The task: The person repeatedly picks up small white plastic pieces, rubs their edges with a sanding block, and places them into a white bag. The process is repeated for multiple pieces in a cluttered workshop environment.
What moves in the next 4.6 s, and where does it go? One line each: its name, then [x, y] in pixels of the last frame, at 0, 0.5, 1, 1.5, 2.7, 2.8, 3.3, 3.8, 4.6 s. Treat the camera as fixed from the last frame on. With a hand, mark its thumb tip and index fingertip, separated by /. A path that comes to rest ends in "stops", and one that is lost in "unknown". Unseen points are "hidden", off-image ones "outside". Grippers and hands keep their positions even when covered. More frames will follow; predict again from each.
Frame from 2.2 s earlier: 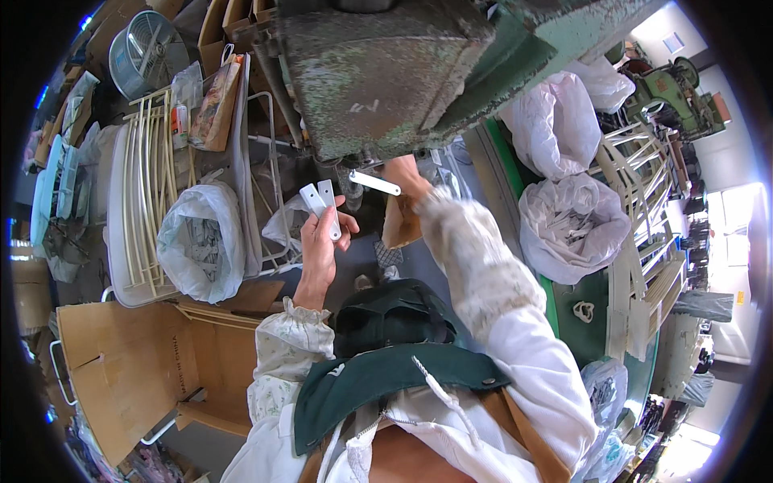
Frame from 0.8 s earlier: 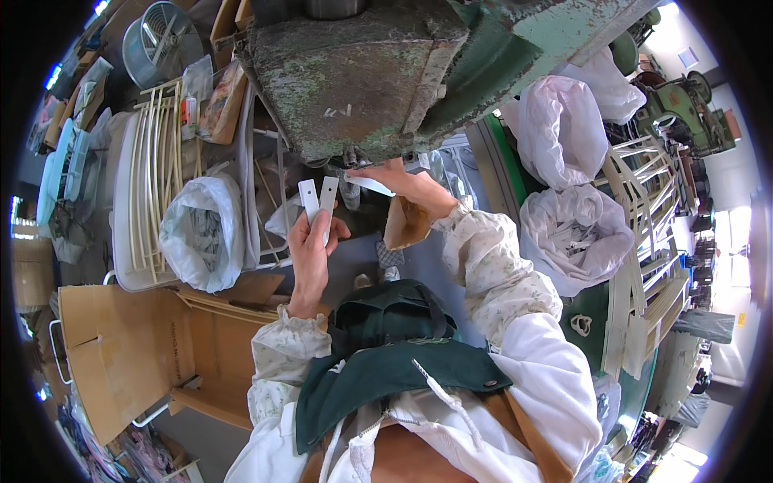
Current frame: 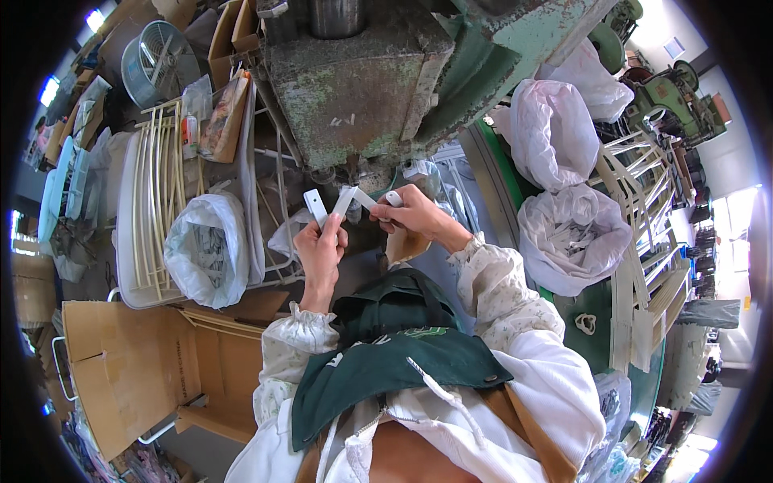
white round-ended strip: [366, 200] [481, 145] hidden hidden hidden hidden hidden hidden hidden
white square-ended bracket: [343, 204] [457, 134] hidden hidden hidden hidden hidden hidden hidden
white square-ended bracket: [316, 209] [291, 216] [319, 214] [324, 214] [326, 217] [334, 213] [327, 209] [347, 197] [342, 201]
white round-ended strip: [393, 199] [379, 193] [364, 187] [372, 195] [372, 195] [372, 195] [372, 195] [371, 199] [366, 199]
left hand: [336, 213]/[343, 219] [304, 221]/[318, 215] [324, 218]/[340, 217] [324, 219]/[344, 217] [330, 222]/[344, 221] [334, 218]/[348, 218] [329, 216]/[343, 214] [345, 195]/[359, 206] [337, 210]/[346, 220]
right hand: [373, 208]/[376, 218] [484, 160]/[476, 165] [374, 190]/[369, 199] [386, 169]/[383, 168] [364, 181]/[362, 188] [370, 179]/[366, 186] [393, 165]/[394, 166] [372, 200]/[378, 214] [372, 209]/[374, 219]

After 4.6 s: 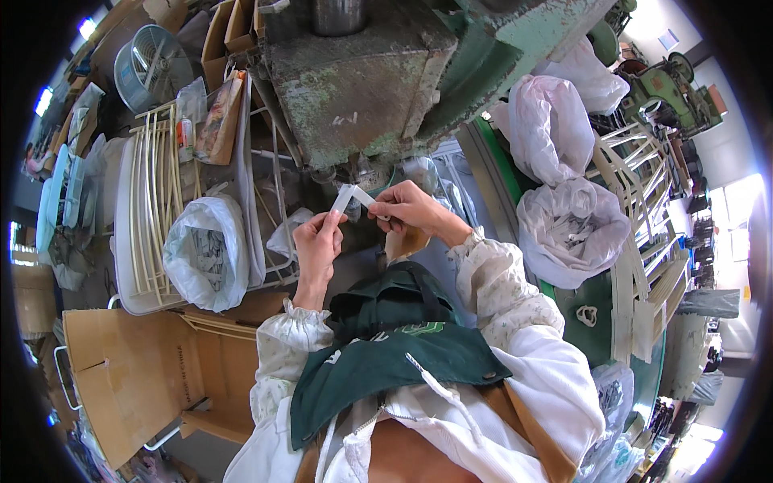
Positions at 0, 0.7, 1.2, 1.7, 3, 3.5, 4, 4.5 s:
white square-ended bracket: [342, 202] [556, 119] hidden hidden hidden hidden hidden hidden
white round-ended strip: [366, 199] [568, 135] hidden hidden hidden hidden hidden hidden
bunch of white round-ended strips: hidden hidden hidden hidden [581, 235] [510, 224] [406, 218] hidden
white round-ended strip: hidden hidden hidden hidden hidden hidden [393, 227] [369, 198]
left hand: [337, 212]/[346, 221] [338, 242]/[350, 238] [395, 240]/[400, 237] [472, 238]/[477, 236] [522, 235]/[526, 242] [491, 210]/[503, 209] [398, 229]/[399, 220] [366, 186]/[378, 194]
right hand: [372, 209]/[374, 219] [558, 132]/[555, 137] [548, 166]/[552, 156] [549, 247]/[551, 235] [598, 231]/[588, 227] [508, 225]/[497, 231] [405, 226]/[408, 222] [392, 170]/[391, 159]

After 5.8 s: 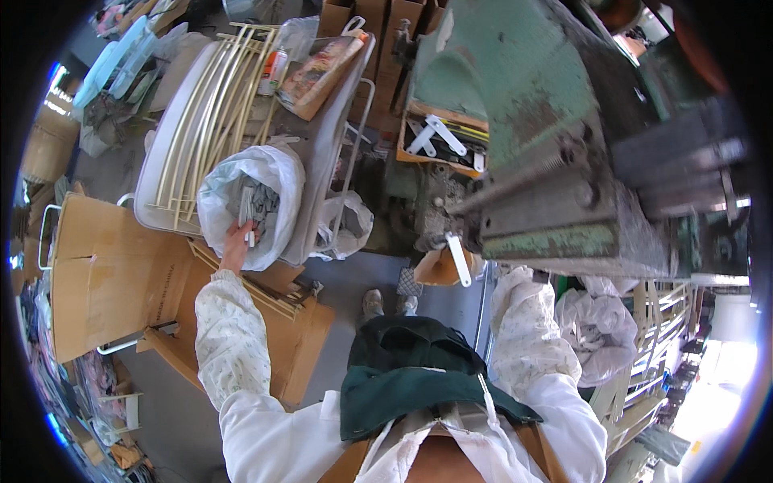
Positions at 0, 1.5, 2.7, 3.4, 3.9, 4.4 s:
bunch of white round-ended strips: hidden [467, 313] [478, 293] [474, 284] [467, 262] [474, 259]
bunch of white square-ended brackets: [249, 229] [430, 315] [416, 313] [405, 305] [402, 238] [399, 229]
white square-ended bracket: hidden hidden [436, 333] [424, 318] [441, 245] [438, 238]
left hand: [246, 220]/[249, 221] [435, 335]/[441, 294] [424, 324]/[435, 315] [403, 313]/[419, 313] [429, 248]/[428, 249] [427, 242]/[425, 244]
right hand: [479, 219]/[480, 216] [453, 326]/[451, 320] [451, 305]/[453, 293] [444, 293]/[445, 282] [450, 263]/[449, 268] [457, 259]/[454, 271]

